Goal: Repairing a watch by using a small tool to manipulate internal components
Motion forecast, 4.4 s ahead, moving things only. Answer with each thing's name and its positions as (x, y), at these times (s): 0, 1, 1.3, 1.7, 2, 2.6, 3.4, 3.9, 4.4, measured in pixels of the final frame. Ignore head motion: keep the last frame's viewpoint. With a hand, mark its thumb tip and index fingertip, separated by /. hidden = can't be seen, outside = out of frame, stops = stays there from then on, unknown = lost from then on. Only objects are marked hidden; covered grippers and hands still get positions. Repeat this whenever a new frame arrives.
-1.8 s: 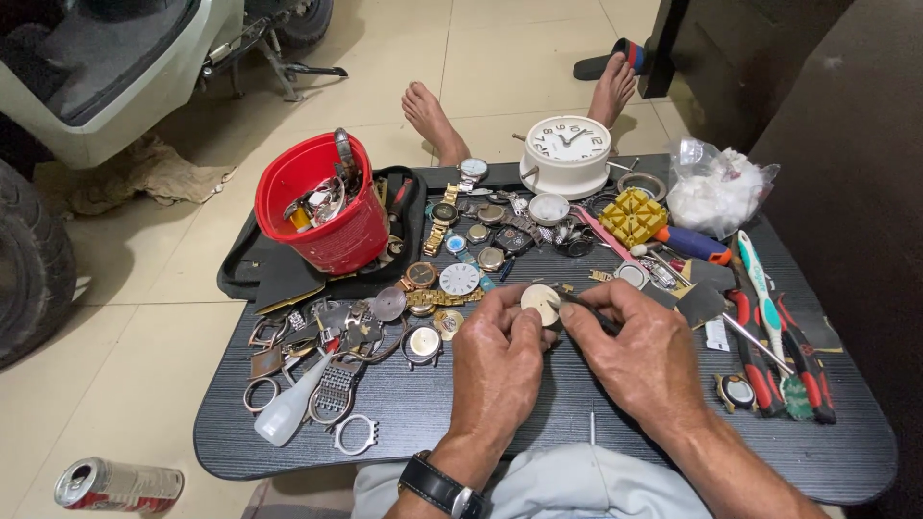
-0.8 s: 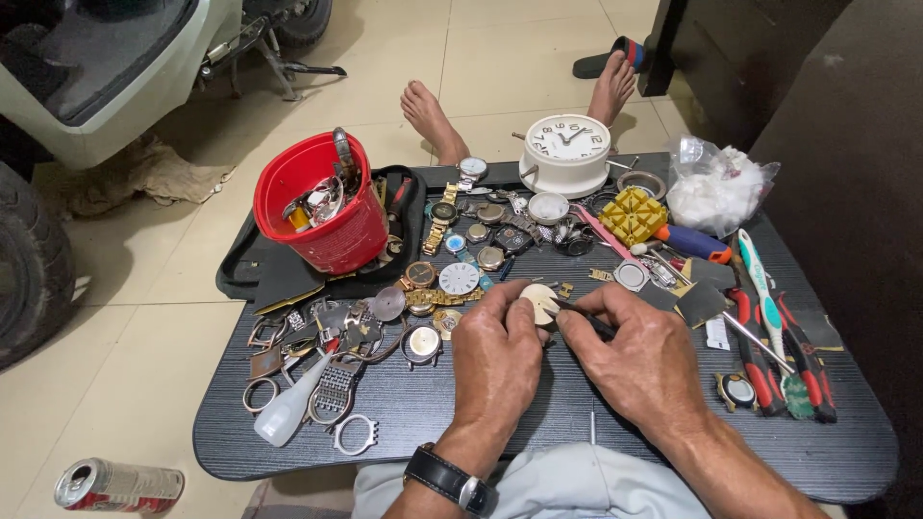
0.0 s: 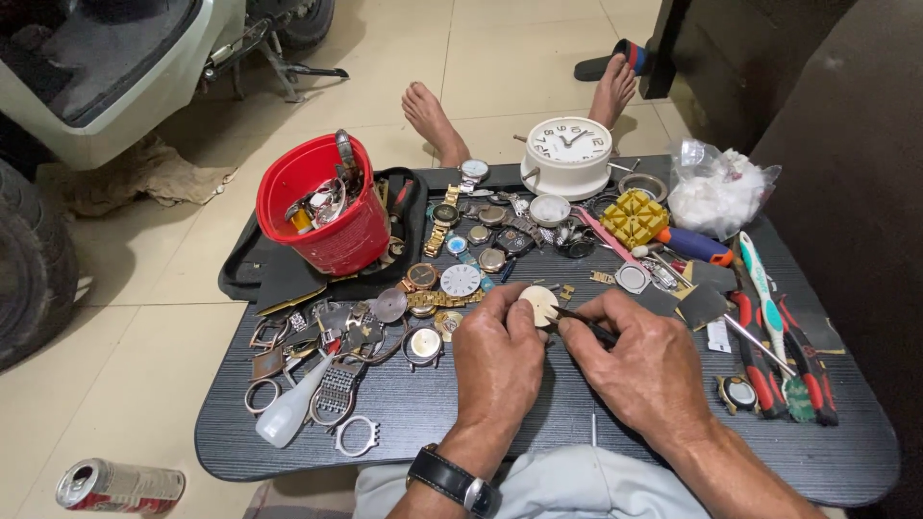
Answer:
left hand: (524, 304)/(534, 289) (538, 308)/(548, 302) (537, 306)/(554, 302) (538, 309)/(555, 301) (538, 307)/(553, 303) (539, 305)/(554, 302) (535, 309)/(547, 299) (530, 320)/(534, 283) (534, 317)/(541, 292)
right hand: (566, 325)/(573, 325) (568, 311)/(578, 315) (558, 313)/(567, 316) (563, 312)/(572, 318) (571, 311)/(578, 310) (565, 310)/(574, 314) (558, 316)/(566, 307) stops

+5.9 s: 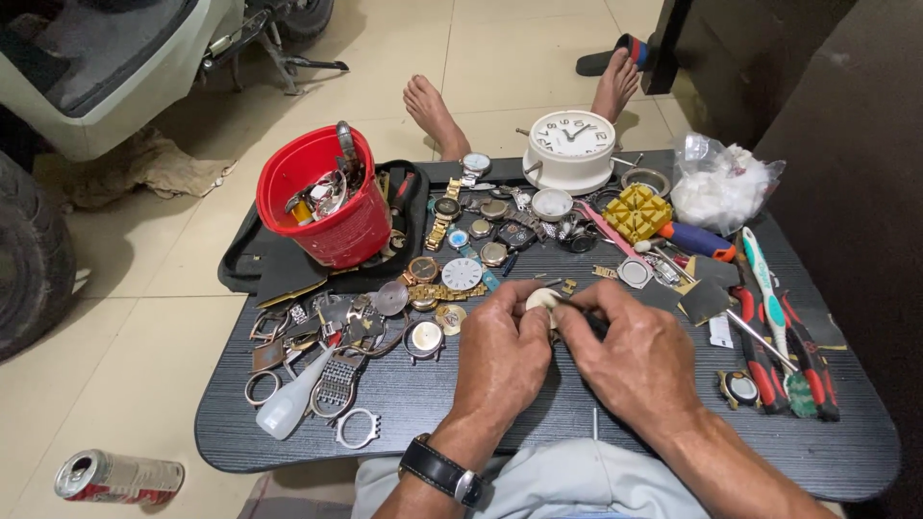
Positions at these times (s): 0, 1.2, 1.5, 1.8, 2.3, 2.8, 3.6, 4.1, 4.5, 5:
black tweezers: (586, 313) (579, 313) (612, 321) stops
white watch dial with gold back: (461, 274) hidden hidden (505, 263) (513, 275) (519, 280) (521, 281) (522, 282) (560, 263) (548, 264)
pink tweezers: (607, 229) (607, 229) (607, 229) (607, 229) (607, 229) (594, 226) (630, 184) (652, 192) (624, 213) (605, 221)
left hand: (539, 309)/(547, 290) (476, 276)/(460, 257) (441, 220)/(445, 235) (504, 264)/(500, 249) (511, 276)/(508, 251) (519, 280)/(511, 256) (521, 277)/(524, 260) (522, 277)/(522, 259) (546, 265)/(571, 241) (609, 267)/(596, 277)
right hand: (559, 311)/(570, 313) (592, 304)/(603, 297) (684, 251)/(688, 250) (679, 251)/(682, 249) (613, 240)/(611, 235) (608, 242)/(611, 248) (625, 201)/(632, 207) (661, 189)/(665, 175) (619, 211)/(628, 194) (614, 195)/(614, 209)

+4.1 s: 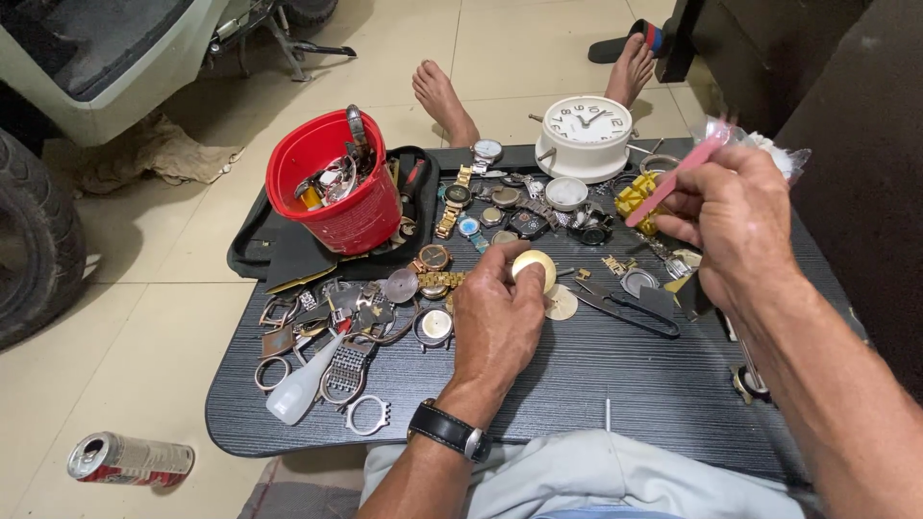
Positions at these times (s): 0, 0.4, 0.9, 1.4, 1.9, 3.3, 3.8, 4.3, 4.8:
white watch dial with gold back: (534, 271) (573, 253) (560, 253) (547, 253) (533, 254) (540, 269) (541, 269) (536, 273) (533, 273)
pink tweezers: (674, 179) (644, 200) (622, 208) (603, 198) (601, 192) (580, 287) stops
small white cotton wad: (567, 192) (567, 192) (567, 192) (567, 192) (567, 192) (540, 249) (540, 254) stops
left hand: (534, 266)/(533, 248) (559, 254)/(584, 230) (623, 258)/(609, 267) (604, 254)/(598, 267) (526, 245)/(512, 215) (528, 239)/(544, 254) (534, 245)/(543, 259) (528, 250)/(538, 263) (524, 265)/(535, 238)
right hand: (678, 178)/(682, 163) (634, 200)/(644, 183) (629, 183)/(629, 198) (600, 201)/(603, 193) (608, 200)/(615, 200) (575, 299)/(577, 286) (580, 294)/(582, 284) (576, 293)/(584, 284) (581, 291)/(583, 292)

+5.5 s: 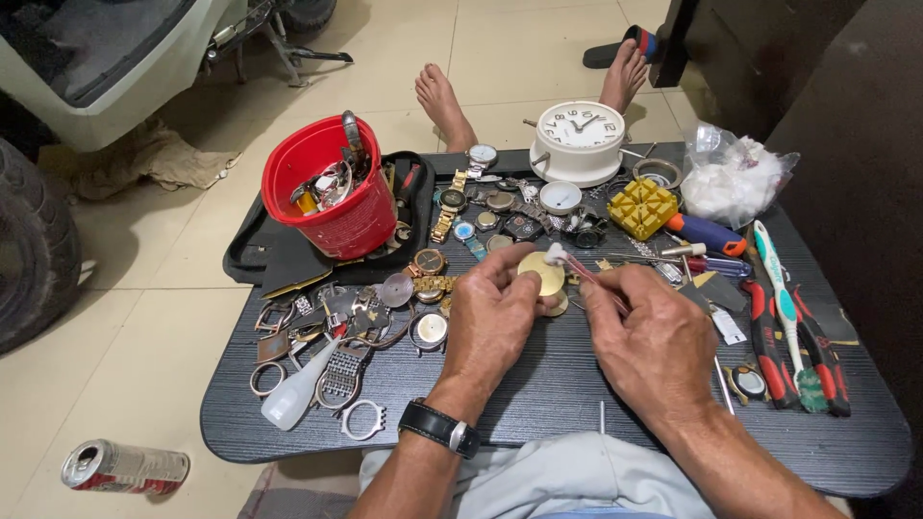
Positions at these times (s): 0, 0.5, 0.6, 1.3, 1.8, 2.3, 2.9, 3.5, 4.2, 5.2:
white watch dial with gold back: (541, 274) (535, 271) (526, 264) (514, 262) (516, 261) (522, 261) (536, 275) (516, 256) (532, 257) (518, 256)
pink tweezers: (588, 278) (583, 281) (579, 285) (559, 303) (556, 298) (554, 294) (563, 282) (561, 291) (558, 287) (574, 281)
small white cotton wad: (555, 254) (550, 255) (544, 259) (523, 278) (519, 275) (518, 269) (529, 256) (528, 268) (523, 257) (538, 252)
left hand: (531, 279)/(533, 247) (530, 289)/(526, 243) (535, 280)/(522, 232) (507, 261)/(516, 234) (506, 263)/(524, 237) (507, 260)/(531, 246) (527, 273)/(542, 250) (508, 249)/(518, 230) (512, 240)/(534, 257) (523, 259)/(521, 243)
right hand: (593, 285)/(596, 286) (580, 285)/(588, 288) (576, 293)/(583, 297) (560, 309)/(564, 316) (553, 304)/(560, 309) (555, 301)/(554, 298) (561, 290)/(564, 288) (565, 300)/(562, 300) (550, 290)/(550, 286) (569, 285)/(573, 285)

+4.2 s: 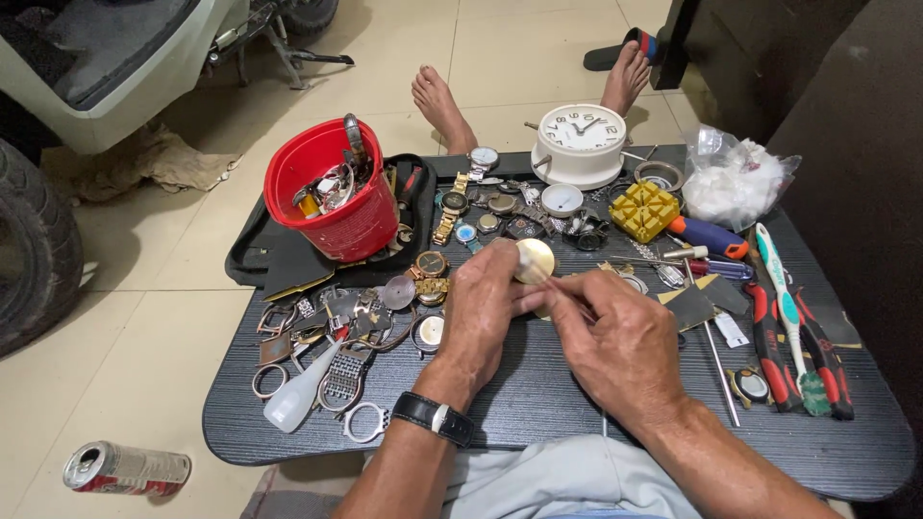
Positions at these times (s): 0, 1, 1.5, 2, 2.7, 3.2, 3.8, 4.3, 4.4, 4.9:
white watch dial with gold back: (534, 261) (520, 260) (538, 271) (517, 262) (513, 258) (538, 275) (541, 270) (548, 271) (547, 272) (534, 268)
pink tweezers: (560, 291) (576, 285) (577, 283) (581, 282) (572, 287) (576, 285) (582, 280) (565, 294) (564, 295) (582, 281)
small white cotton wad: (525, 261) (540, 256) (541, 253) (546, 252) (539, 261) (540, 255) (546, 248) (529, 268) (527, 269) (551, 251)
left hand: (514, 245)/(535, 261) (525, 263)/(522, 247) (535, 274)/(540, 251) (519, 268)/(515, 244) (511, 259)/(518, 240) (547, 281)/(544, 247) (539, 274)/(533, 241) (544, 285)/(523, 243) (545, 289)/(511, 237) (537, 286)/(524, 241)
right hand: (552, 294)/(552, 291) (571, 289)/(575, 289) (570, 285)/(575, 285) (578, 286)/(582, 287) (573, 295)/(575, 296) (570, 288)/(574, 288) (577, 289)/(581, 286) (561, 299)/(559, 297) (567, 298)/(561, 296) (582, 287)/(583, 284)

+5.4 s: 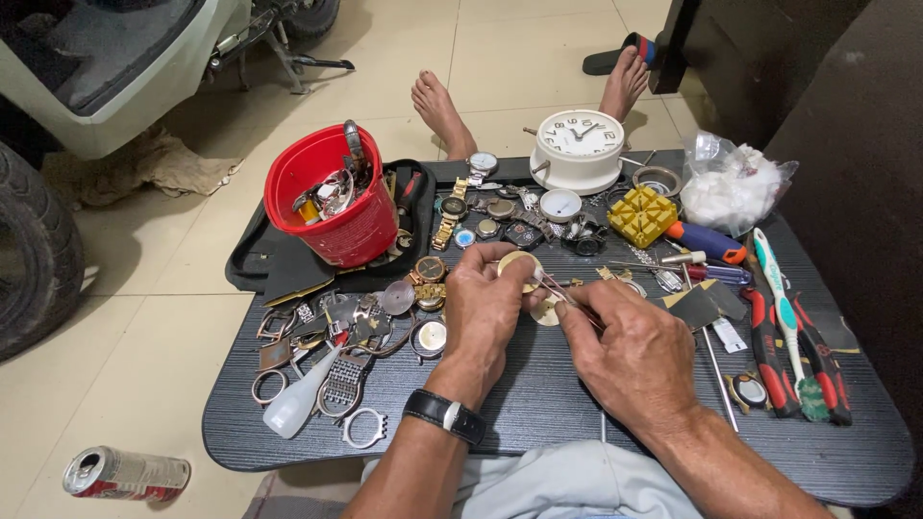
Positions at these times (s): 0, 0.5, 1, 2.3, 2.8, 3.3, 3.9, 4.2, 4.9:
white watch dial with gold back: (518, 270) (517, 271) (525, 272) (539, 280) (532, 276) (528, 272) (513, 264) (519, 264) (532, 267)
pink tweezers: (571, 301) (572, 300) (575, 294) (577, 293) (584, 290) (580, 294) (578, 298) (582, 295) (589, 290)
small white cotton wad: (537, 275) (537, 277) (538, 266) (542, 264) (548, 261) (544, 266) (537, 269) (542, 265) (550, 258)
left hand: (532, 260)/(521, 251) (526, 267)/(520, 252) (513, 267)/(522, 250) (534, 278)/(540, 244) (527, 269)/(532, 243) (522, 261)/(522, 251) (506, 258)/(504, 242) (514, 255)/(510, 244) (522, 263)/(522, 254)
right hand: (565, 308)/(571, 307) (568, 310)/(573, 300) (578, 298)/(572, 295) (571, 301)/(574, 296) (577, 297)/(581, 295) (576, 303)/(576, 299) (570, 304)/(573, 300) (574, 302)/(577, 299) (577, 294)/(581, 295)

